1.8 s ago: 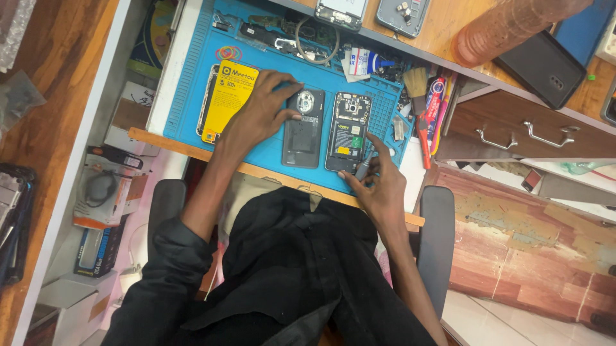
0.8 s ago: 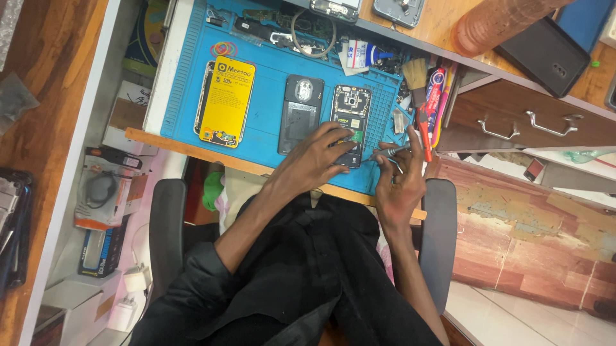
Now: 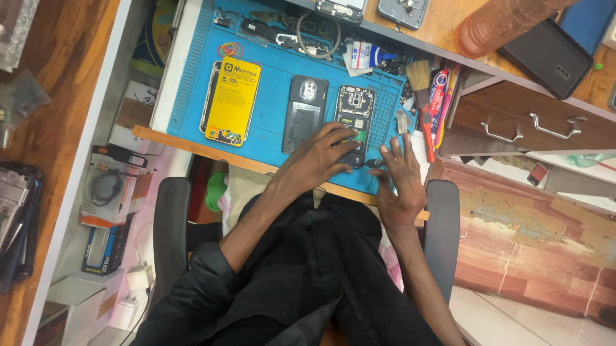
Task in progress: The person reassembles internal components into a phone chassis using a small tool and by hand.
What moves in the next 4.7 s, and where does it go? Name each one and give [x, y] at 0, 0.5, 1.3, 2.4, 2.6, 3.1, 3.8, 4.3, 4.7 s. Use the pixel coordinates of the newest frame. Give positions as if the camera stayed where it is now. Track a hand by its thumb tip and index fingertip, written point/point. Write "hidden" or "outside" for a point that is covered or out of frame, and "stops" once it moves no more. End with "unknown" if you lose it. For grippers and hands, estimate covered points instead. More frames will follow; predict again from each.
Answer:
small precision screwdriver: [374, 163] [370, 164] [383, 157] [358, 160] [358, 160] [360, 158] [359, 145] [350, 158] [351, 155]
left hand: [347, 173]/[356, 144] [346, 174]/[354, 146] [321, 142]/[322, 141] [350, 168]/[348, 157] [350, 168]/[349, 157] [350, 166]/[347, 158] [303, 133]/[297, 125] [334, 159]/[332, 149] [339, 161]/[337, 150]
right hand: [389, 165]/[381, 147] [385, 167]/[380, 150] [381, 161]/[407, 136] [375, 161]/[365, 145] [377, 161]/[364, 145] [364, 162]/[372, 140] [363, 150]/[375, 120] [366, 155]/[359, 135] [365, 159]/[361, 136]

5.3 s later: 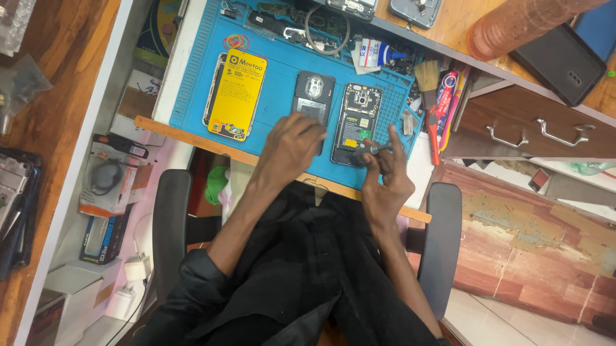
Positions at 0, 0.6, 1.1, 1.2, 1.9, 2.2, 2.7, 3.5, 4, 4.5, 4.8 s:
small precision screwdriver: [369, 152] [358, 153] [353, 159] [353, 159] [363, 154] [354, 152] [342, 150] [357, 156] [359, 148] [356, 147] [345, 147]
left hand: [321, 138]/[323, 132] [313, 136]/[313, 128] [344, 167]/[343, 155] [346, 167]/[345, 157] [309, 130]/[304, 123] [308, 128]/[304, 121] [335, 163]/[339, 150] [335, 163]/[337, 157] [310, 131]/[306, 123] [327, 155]/[325, 145] [333, 161]/[332, 149]
right hand: [370, 154]/[397, 126] [367, 163]/[355, 143] [367, 163]/[363, 146] [368, 165]/[364, 144] [359, 158]/[382, 129] [352, 157]/[369, 130] [349, 165]/[337, 150] [354, 160]/[380, 135] [355, 151]/[385, 122] [354, 150]/[379, 123] [345, 153]/[351, 135]

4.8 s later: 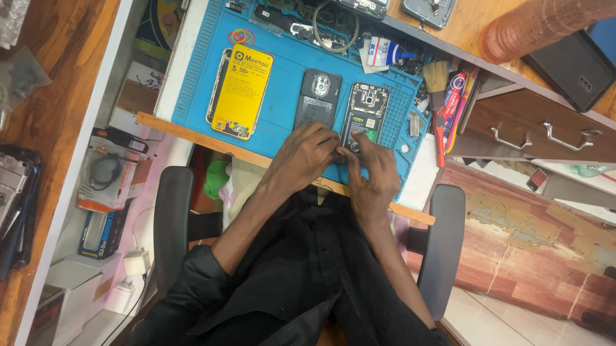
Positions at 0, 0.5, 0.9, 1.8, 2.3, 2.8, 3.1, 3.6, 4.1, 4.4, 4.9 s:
small precision screwdriver: [351, 145] [350, 154] [352, 140] [415, 143] [414, 145] stops
left hand: [338, 159]/[337, 147] [338, 158]/[336, 147] [337, 155]/[337, 149] [354, 168]/[352, 152] [353, 161]/[355, 146] [347, 155]/[353, 148] [344, 157]/[352, 145] [337, 159]/[349, 142] stops
right hand: [350, 151]/[358, 133] [367, 157]/[357, 133] [355, 152]/[366, 127] [410, 140]/[448, 120] [408, 142]/[444, 121] stops

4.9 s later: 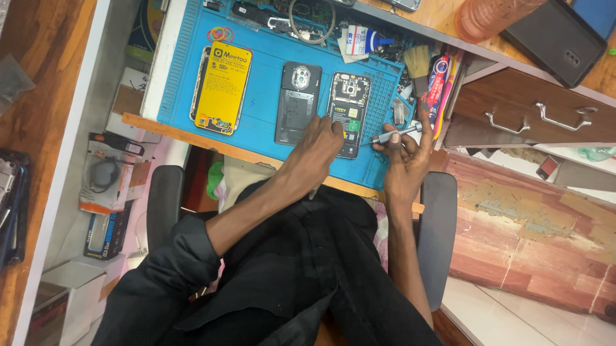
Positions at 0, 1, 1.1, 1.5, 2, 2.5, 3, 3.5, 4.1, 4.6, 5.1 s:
open phone chassis with battery: [346, 115] [346, 115] [346, 115] [346, 115] [346, 115] [347, 115] [343, 108] [355, 117] [356, 135] [337, 155] [338, 169]
small precision screwdriver: [396, 134] [400, 145] [399, 145] [383, 135] stops
small black speaker cover piece: [347, 151] [347, 151] [347, 151] [347, 151] [347, 151] [341, 150] [327, 139] [323, 142] [313, 107] [311, 119] [325, 132]
left hand: [322, 150]/[334, 133] [312, 149]/[330, 129] [313, 148]/[329, 129] [311, 147]/[323, 128] [313, 148]/[323, 132] [310, 148]/[325, 135] [311, 142]/[310, 122] [307, 140]/[315, 118] [328, 114]/[319, 84] [327, 130]/[322, 100] [336, 144]/[336, 116]
right hand: [393, 133]/[423, 109] [387, 157]/[409, 127] [387, 156]/[411, 128] [393, 157]/[418, 130] [394, 153]/[419, 131] [357, 145]/[363, 140] [360, 110]/[379, 86] [359, 111]/[382, 94] [364, 164]/[390, 154] [385, 154]/[335, 134] [365, 154]/[321, 161]

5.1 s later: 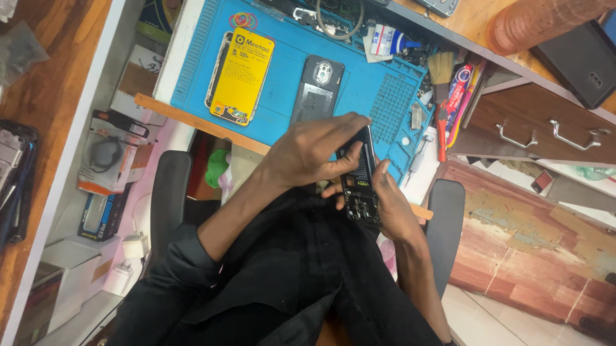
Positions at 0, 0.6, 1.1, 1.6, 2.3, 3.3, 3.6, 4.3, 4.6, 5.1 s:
open phone chassis with battery: [358, 174] [354, 167] [355, 165] [377, 157] [383, 154] [362, 137] [397, 127] [363, 134] [371, 130] [376, 129]
small black speaker cover piece: [354, 137] [351, 129] [347, 133] [346, 115] [322, 71] stops
left hand: [361, 149]/[364, 121] [365, 143]/[362, 116] [358, 142]/[372, 136] [337, 126]/[361, 90] [311, 68]/[320, 50] [338, 125]/[341, 84] [336, 146]/[338, 120] [323, 111]/[361, 100] [329, 110]/[359, 91] [339, 107]/[336, 74]
right hand: [390, 162]/[341, 163] [368, 164]/[354, 140] [352, 165]/[353, 140] [406, 145]/[370, 125] [418, 141]/[379, 117] [454, 126]/[381, 122] [402, 148]/[427, 111] [394, 139]/[415, 99] [381, 155]/[384, 118] [385, 150]/[392, 110]

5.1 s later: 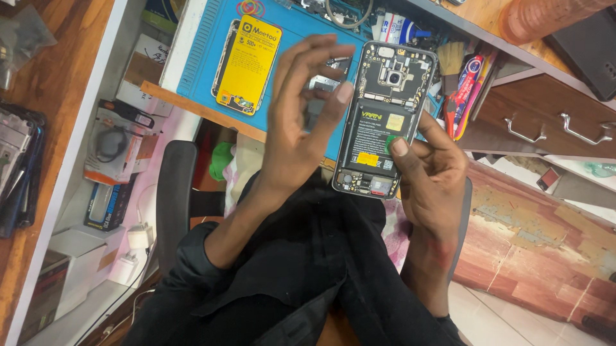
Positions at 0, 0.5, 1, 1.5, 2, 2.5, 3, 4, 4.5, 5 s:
open phone chassis with battery: [385, 121] [382, 128] [370, 134] [369, 133] [417, 102] [412, 101] [410, 98] [400, 98] [398, 96] [406, 97]
left hand: [351, 97]/[347, 63] [384, 128]/[398, 110] [376, 126]/[394, 117] [376, 127]/[373, 115] [343, 152]/[341, 133] [343, 151]/[335, 133] [341, 153]/[334, 137] [340, 162]/[345, 149] stops
right hand: [395, 143]/[402, 102] [382, 155]/[402, 107] [373, 158]/[391, 112] [372, 152]/[389, 109] [410, 131]/[434, 98] [397, 134]/[435, 98] [398, 132]/[435, 92] [403, 127]/[418, 87] [399, 128]/[416, 85] [408, 128]/[423, 92]

